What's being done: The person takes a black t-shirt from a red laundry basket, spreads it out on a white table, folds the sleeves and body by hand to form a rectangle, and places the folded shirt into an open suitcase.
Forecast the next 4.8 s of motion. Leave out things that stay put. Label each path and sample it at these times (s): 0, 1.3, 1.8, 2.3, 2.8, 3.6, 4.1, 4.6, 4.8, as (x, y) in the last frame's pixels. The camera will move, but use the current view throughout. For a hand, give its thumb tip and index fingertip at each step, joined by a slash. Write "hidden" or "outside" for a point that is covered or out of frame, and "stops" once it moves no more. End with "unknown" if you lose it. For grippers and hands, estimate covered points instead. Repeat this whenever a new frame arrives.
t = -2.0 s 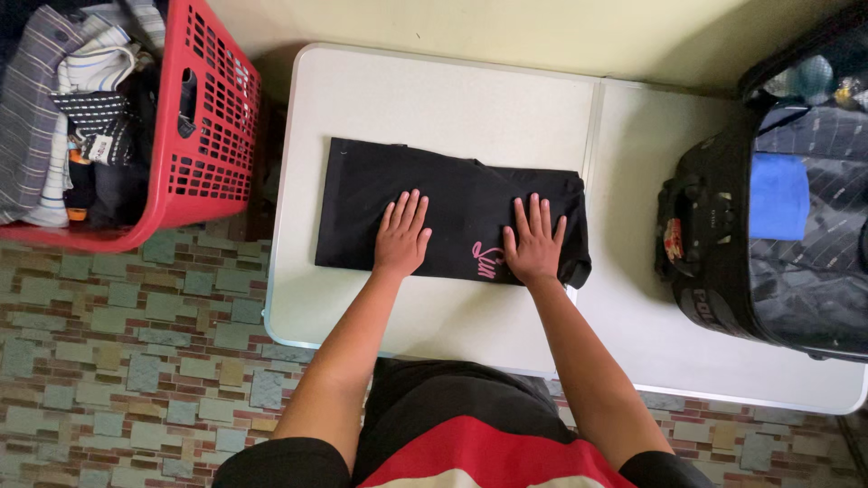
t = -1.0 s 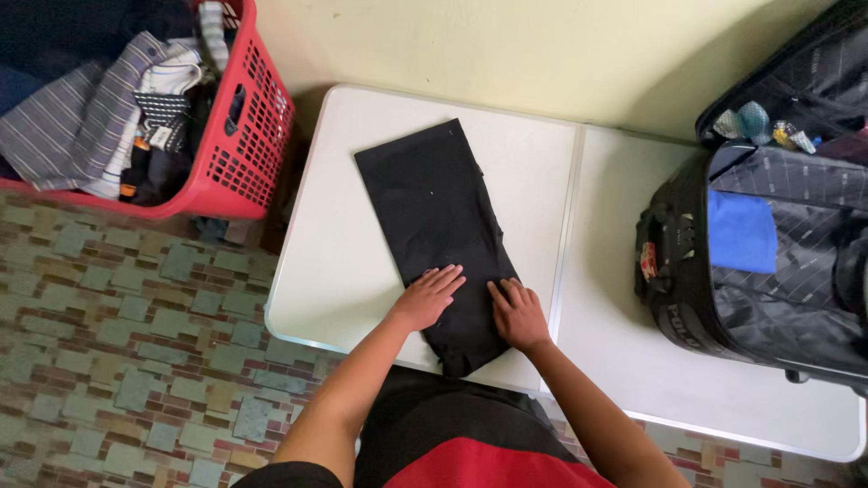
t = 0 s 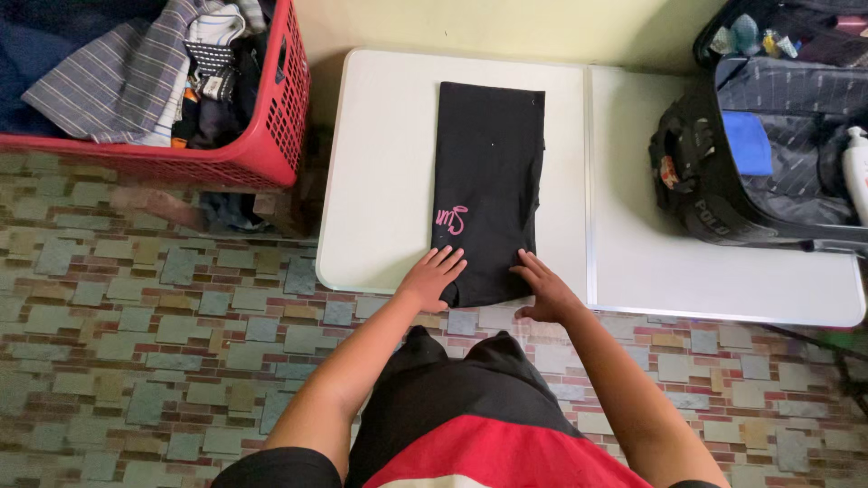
black t-shirt with pink lettering: (487, 195) (499, 178) (494, 181) (496, 175) (492, 174) (490, 170) (495, 170) (511, 205) (521, 219)
left hand: (444, 308)/(465, 259) (457, 202)/(448, 182) (456, 218)/(436, 190) (453, 197)/(428, 172) (453, 200)/(439, 194) (477, 220)/(469, 194) (491, 241)/(471, 196) (462, 269)/(472, 248) (471, 276)/(471, 253)
right hand: (519, 316)/(511, 269) (549, 186)/(533, 195) (520, 208)/(522, 197) (531, 189)/(537, 182) (533, 178)/(538, 170) (522, 182)/(521, 165) (501, 229)/(501, 200) (553, 269)/(529, 245) (571, 272)/(554, 250)

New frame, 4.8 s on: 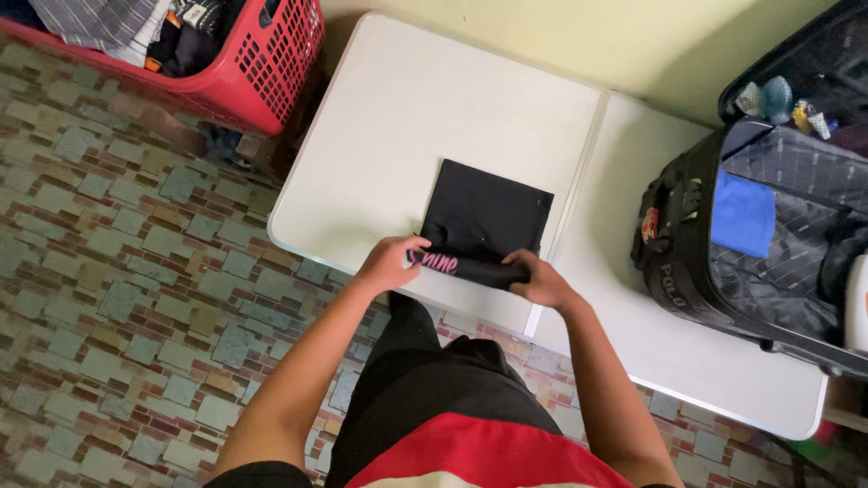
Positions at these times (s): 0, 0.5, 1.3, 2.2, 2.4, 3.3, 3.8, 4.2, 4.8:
black t-shirt with pink lettering: (483, 228) (488, 207) (487, 214) (487, 215) (487, 215) (495, 225) (617, 219) (727, 205) (772, 214)
left hand: (417, 270)/(424, 247) (448, 172)/(446, 156) (451, 195)/(439, 173) (470, 211)/(465, 173) (458, 209)/(454, 177) (457, 184)/(450, 193) (585, 153)/(571, 168) (707, 141)/(687, 155) (777, 169)/(749, 167)
right hand: (516, 293)/(506, 268) (545, 185)/(537, 188) (539, 189)/(544, 202) (521, 205)/(540, 185) (522, 206)/(542, 187) (559, 220)/(550, 236) (693, 228)/(691, 226) (831, 222)/(799, 220) (859, 229)/(834, 234)

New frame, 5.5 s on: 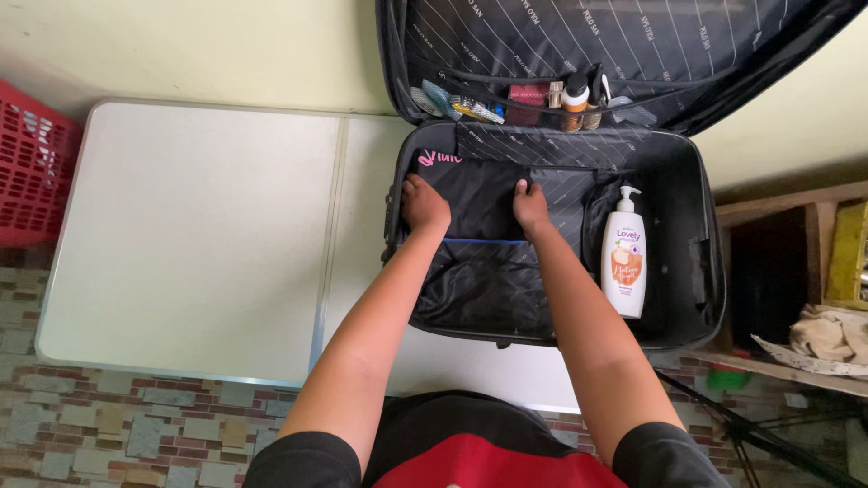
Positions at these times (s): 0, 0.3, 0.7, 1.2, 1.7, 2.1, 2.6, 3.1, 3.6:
left hand: (433, 194)/(407, 174) (435, 190)/(416, 164) (468, 190)/(457, 158) (461, 190)/(451, 160) (457, 188)/(448, 161) (463, 192)/(450, 162) (463, 202)/(449, 170) (391, 245)/(378, 201) (330, 307)/(315, 266)
right hand: (521, 180)/(527, 185) (523, 180)/(530, 189) (489, 196)/(500, 168) (488, 197)/(498, 169) (486, 196)/(498, 168) (486, 197)/(496, 169) (482, 197)/(494, 169) (435, 244)/(457, 202) (374, 297)/(386, 255)

